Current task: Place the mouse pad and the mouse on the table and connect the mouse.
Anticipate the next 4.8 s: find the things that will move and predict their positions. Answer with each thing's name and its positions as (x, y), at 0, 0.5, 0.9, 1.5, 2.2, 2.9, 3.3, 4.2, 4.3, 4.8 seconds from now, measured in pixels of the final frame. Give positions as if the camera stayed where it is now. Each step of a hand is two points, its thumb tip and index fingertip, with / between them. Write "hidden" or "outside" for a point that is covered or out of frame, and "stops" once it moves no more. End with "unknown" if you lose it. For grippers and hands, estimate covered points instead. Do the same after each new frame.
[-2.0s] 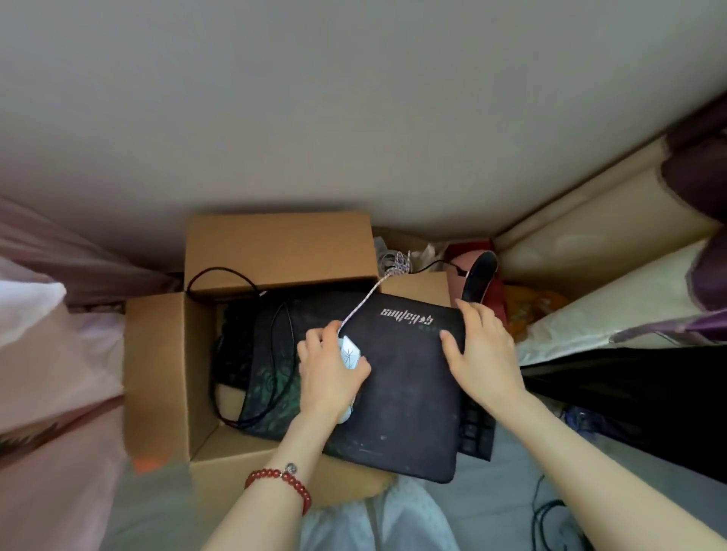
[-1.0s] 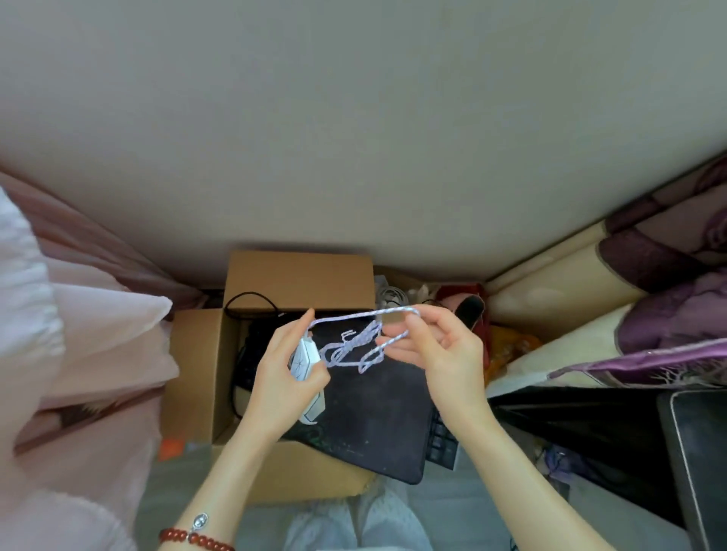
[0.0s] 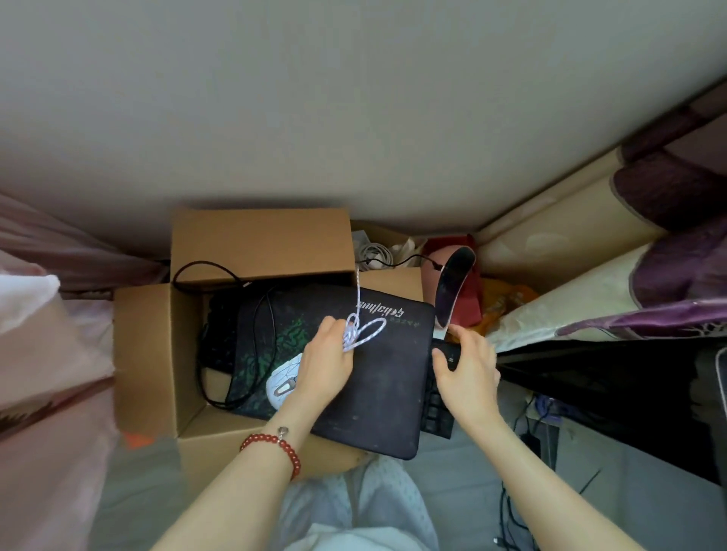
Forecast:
white wired mouse: (289, 381) (265, 371) (241, 387) outside hidden hidden hidden hidden hidden hidden
black mouse pad with green pattern: (337, 369) (328, 369) (313, 376) (353, 415) hidden hidden hidden outside outside outside
black wired keyboard: (333, 366) (334, 368) (326, 379) (344, 395) hidden hidden outside outside stops
left hand: (348, 335)/(348, 337) (248, 325)/(264, 342) (215, 350)/(232, 358) (224, 298)/(254, 347) unknown
right hand: (436, 348)/(450, 324) (379, 345)/(408, 324) (360, 352)/(398, 344) (431, 424)/(500, 375) unknown

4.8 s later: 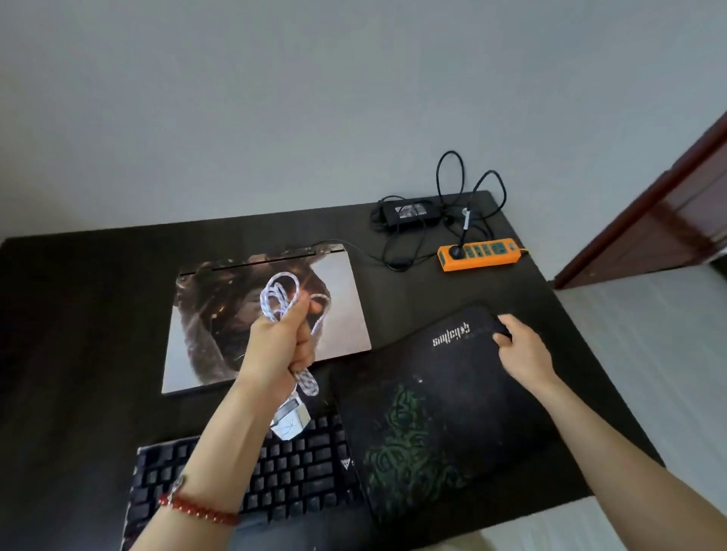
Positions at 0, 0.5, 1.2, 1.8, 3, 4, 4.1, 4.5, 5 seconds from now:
white wired mouse: (290, 417) (474, 330) (492, 332) (517, 356) (511, 362) stops
black mouse pad with green pattern: (441, 409) (495, 372) (508, 370) stops
left hand: (305, 295)/(316, 312) (433, 263)/(446, 275) (435, 245)/(445, 267) (456, 303)/(458, 298) (413, 337)/(403, 329) (393, 291)/(385, 263) (370, 292)/(359, 269) (352, 311)/(336, 297) (349, 312)/(334, 297)
right hand: (499, 335)/(497, 319) (561, 313)/(559, 304) (468, 346)/(468, 327) (495, 332)/(495, 312) (526, 315)/(528, 303) (414, 290)/(408, 284) (405, 288)/(402, 288) (386, 291)/(382, 294) (383, 296)/(380, 297)

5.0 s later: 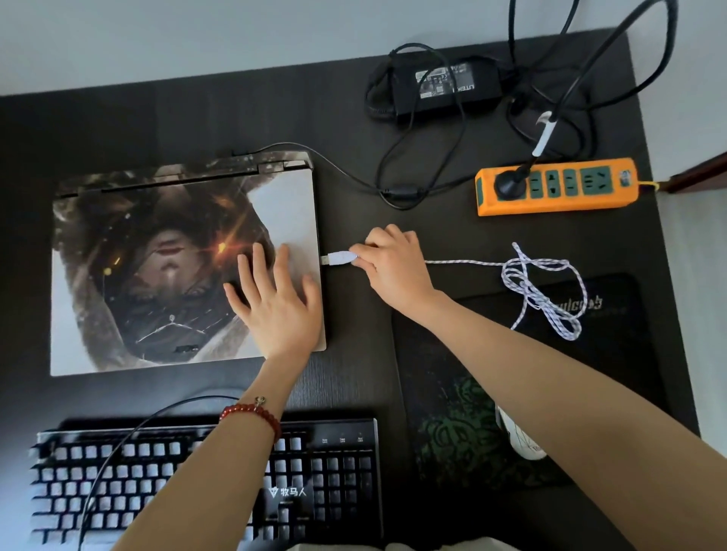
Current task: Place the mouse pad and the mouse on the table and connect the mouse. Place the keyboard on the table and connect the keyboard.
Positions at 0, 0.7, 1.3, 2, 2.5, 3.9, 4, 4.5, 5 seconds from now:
left hand: (302, 279)/(281, 250) (301, 278)/(281, 250) (301, 277)/(281, 250) (301, 276)/(280, 248) (300, 278)/(278, 248) (301, 278)/(282, 249) (303, 278)/(282, 248) (136, 486)/(95, 455) outside
right hand: (359, 256)/(356, 252) (345, 267)/(344, 259) (354, 268)/(342, 258) (358, 269)/(341, 256) (359, 267)/(340, 251) (336, 262)/(328, 246) (344, 275)/(334, 243) (193, 540)/(171, 481) (205, 505)/(160, 461)

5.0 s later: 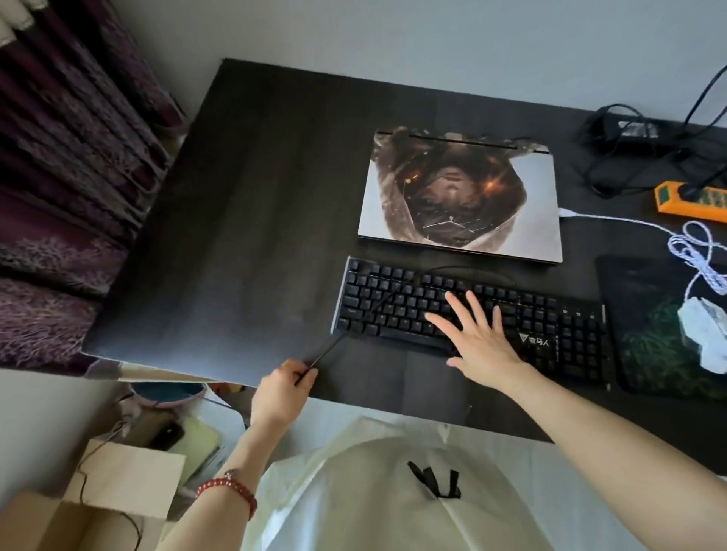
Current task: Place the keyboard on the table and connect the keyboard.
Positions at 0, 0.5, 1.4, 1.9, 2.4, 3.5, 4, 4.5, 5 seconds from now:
left hand: (309, 369)/(305, 371) (212, 329)/(220, 344) outside outside outside (329, 191)/(339, 203) (287, 199)/(299, 203) (330, 180)/(330, 177) (351, 194)/(356, 182)
right hand: (450, 356)/(430, 310) (422, 228)/(406, 218) outside outside outside (383, 174)/(372, 188) (340, 182)/(334, 186) (358, 205)/(353, 205) (389, 210)/(399, 186)

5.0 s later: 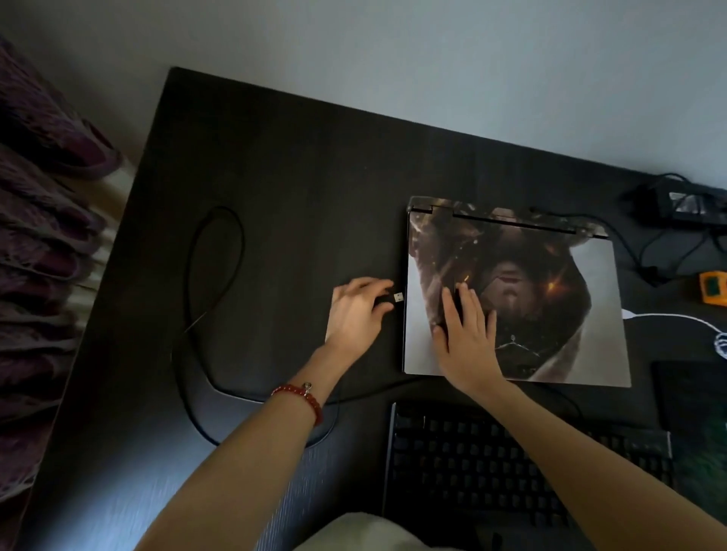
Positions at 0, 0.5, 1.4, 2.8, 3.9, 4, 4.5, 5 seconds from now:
black wired keyboard: (528, 471) (528, 471) (528, 471) (528, 471) (528, 474) (524, 463) (514, 461) (519, 470)
left hand: (387, 301)/(389, 280) (385, 308)/(390, 297) (385, 287)/(391, 278) (390, 294)/(390, 284) (412, 403)/(402, 369) (418, 423)/(395, 383) (401, 440)/(380, 400) (415, 448)/(393, 407)
right hand: (437, 324)/(446, 288) (436, 324)/(446, 288) (436, 325)/(446, 288) (435, 326)/(446, 290) (582, 430)/(594, 403) (607, 453)/(634, 433) (594, 458)/(612, 432) (604, 485)/(622, 451)

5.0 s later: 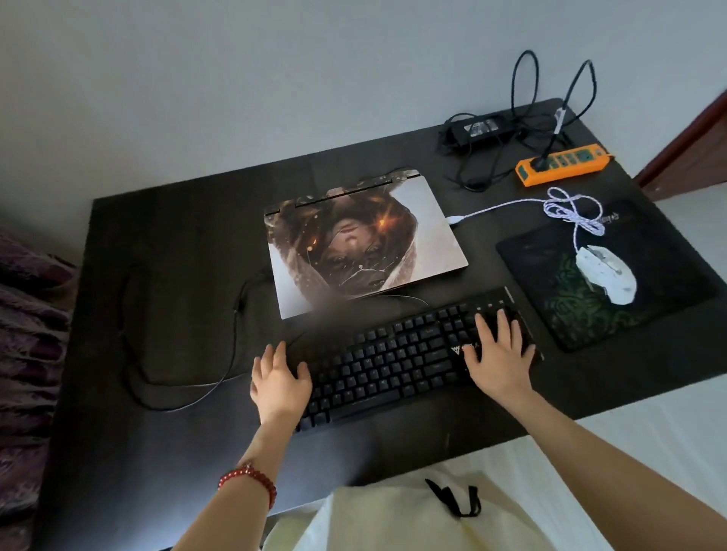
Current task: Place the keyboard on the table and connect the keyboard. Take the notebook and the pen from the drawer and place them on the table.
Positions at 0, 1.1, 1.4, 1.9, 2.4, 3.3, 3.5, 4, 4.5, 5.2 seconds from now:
left hand: (300, 363)/(280, 342) outside unknown

